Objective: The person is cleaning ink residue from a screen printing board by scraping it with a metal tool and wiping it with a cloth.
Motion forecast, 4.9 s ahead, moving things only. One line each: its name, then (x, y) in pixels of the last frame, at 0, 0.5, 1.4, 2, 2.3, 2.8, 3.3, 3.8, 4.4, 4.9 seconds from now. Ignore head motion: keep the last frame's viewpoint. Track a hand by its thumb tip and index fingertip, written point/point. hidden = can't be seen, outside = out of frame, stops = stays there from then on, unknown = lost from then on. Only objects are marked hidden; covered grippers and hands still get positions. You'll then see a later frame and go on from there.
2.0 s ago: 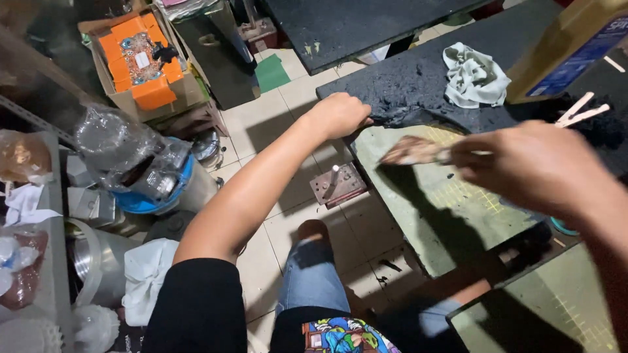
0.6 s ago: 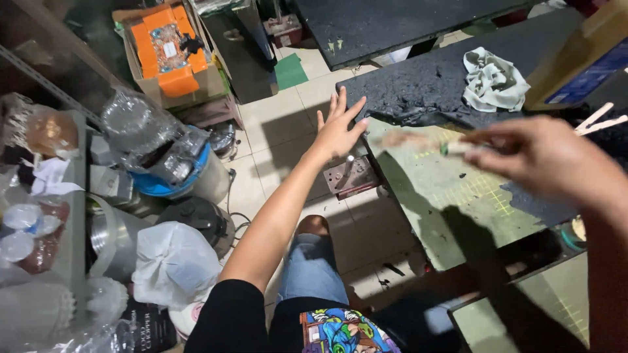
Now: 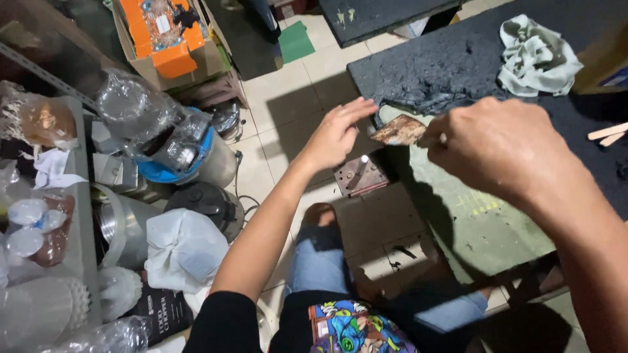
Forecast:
rusty metal scraper: (408, 131) (418, 72) (395, 113) (417, 103) (424, 107) (428, 152) (399, 100) (403, 91) (440, 99) (544, 89)
left hand: (349, 128)/(377, 108) (345, 126)/(352, 85) (358, 126)/(379, 90) (362, 106)/(382, 71) (385, 111)/(384, 82) (386, 100)/(395, 93) (378, 96)/(399, 85) (381, 80)/(399, 80) (378, 40)/(388, 55) (440, 136)/(455, 129)
right hand: (447, 141)/(457, 165) (450, 84)/(442, 82) (414, 139)/(411, 145) (448, 108)/(441, 101) (459, 100)/(450, 98) (446, 178)/(440, 176) (412, 125)/(412, 125) (412, 102)/(407, 92) (481, 99)/(466, 97) (601, 112)/(568, 105)

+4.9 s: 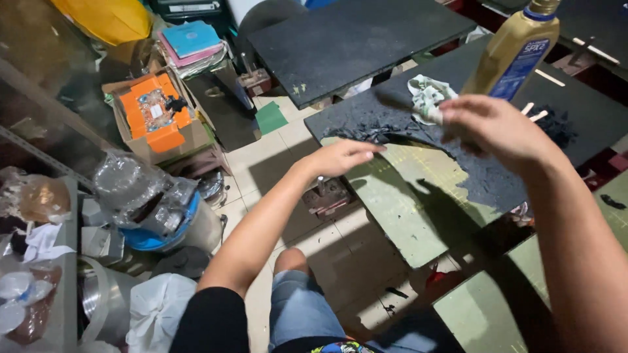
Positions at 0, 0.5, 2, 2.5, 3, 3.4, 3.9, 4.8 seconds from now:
rusty metal scraper: (417, 109) (414, 159) (368, 137) (364, 137) (367, 129) (410, 105) (377, 146) (332, 131)
left hand: (372, 154)/(385, 151) (388, 142)/(399, 120) (388, 124)/(379, 126) (390, 123)/(377, 124) (386, 120)/(373, 121) (350, 108)/(346, 96) (328, 135)/(334, 126) (306, 135)/(324, 128)
right hand: (449, 115)/(437, 117) (450, 188)/(442, 167) (380, 135)/(386, 151) (376, 145)/(383, 156) (373, 135)/(377, 141) (452, 107)/(438, 115) (397, 157)/(396, 147) (350, 141)/(345, 139)

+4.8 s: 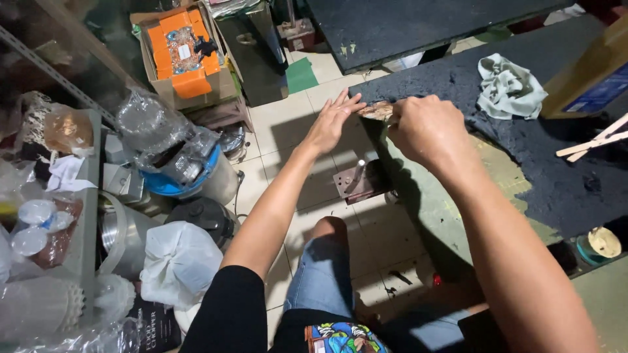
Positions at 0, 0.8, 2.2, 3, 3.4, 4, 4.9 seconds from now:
rusty metal scraper: (383, 112) (417, 99) (377, 109) (379, 105) (391, 107) (398, 108) (425, 127)
left hand: (348, 109)/(369, 104) (366, 111)/(367, 99) (359, 88)/(372, 84) (350, 93)/(375, 101) (353, 94)/(372, 95) (377, 97)/(374, 92) (407, 126)/(401, 100)
right hand: (402, 127)/(395, 124) (460, 100)/(447, 108) (407, 111)/(407, 109) (407, 101)/(405, 124) (414, 108)/(428, 105) (402, 118)/(413, 111) (439, 162)/(444, 155)

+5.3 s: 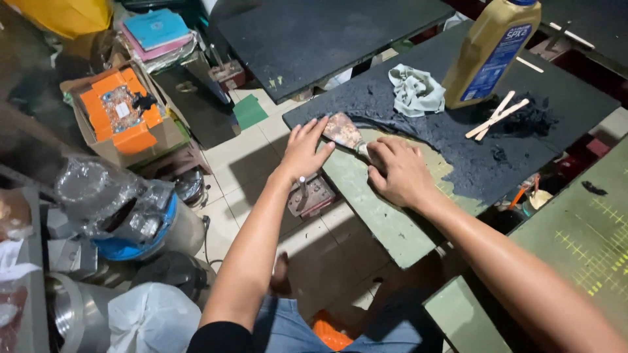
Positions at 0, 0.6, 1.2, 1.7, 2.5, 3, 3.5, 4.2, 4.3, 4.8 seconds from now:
left hand: (334, 145)/(326, 119) (334, 148)/(327, 122) (329, 132)/(332, 106) (336, 120)/(341, 111) (337, 117)/(341, 114) (334, 115)/(337, 112) (319, 115)/(328, 109) (325, 132)/(334, 120) (324, 132)/(333, 118) (322, 131)/(323, 111)
right hand: (370, 169)/(368, 146) (370, 169)/(372, 146) (380, 175)/(384, 157) (373, 174)/(378, 147) (371, 169)/(378, 144) (376, 171)/(379, 147) (376, 171)/(380, 148) (374, 173)/(375, 147) stops

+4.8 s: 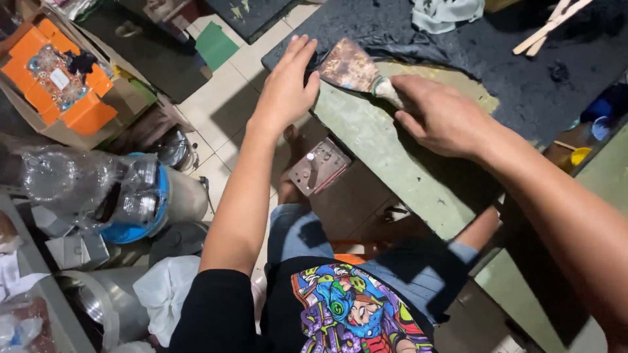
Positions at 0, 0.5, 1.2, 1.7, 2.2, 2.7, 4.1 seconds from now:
rusty metal scraper: (360, 75) (368, 87) (334, 75) (322, 61) (323, 62) (330, 60) (360, 87)
left hand: (317, 72)/(313, 40) (310, 71)/(311, 47) (278, 61)/(300, 42) (289, 76)/(315, 56) (292, 79)/(319, 62) (288, 66)/(319, 51) (313, 64)/(320, 47)
right hand: (398, 116)/(393, 79) (415, 121)/(404, 95) (368, 86)/(386, 90) (353, 56)/(370, 66) (351, 58)/(367, 71) (350, 58)/(355, 55) (417, 93)/(397, 63)

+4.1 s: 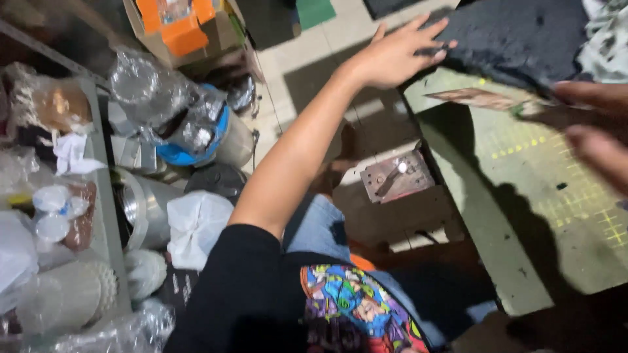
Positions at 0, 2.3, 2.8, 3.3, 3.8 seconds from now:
rusty metal scraper: (496, 101) (479, 108) (455, 93) (438, 53) (447, 57)
left hand: (440, 55)/(453, 38) (441, 53)/(432, 53) (396, 38)/outside (402, 55)/(422, 36) (397, 51)/(422, 40)
right hand: (570, 134)/(559, 90) (548, 144)/(542, 117) (483, 131)/(492, 125) (484, 69)/(480, 81) (472, 72)/(478, 63)

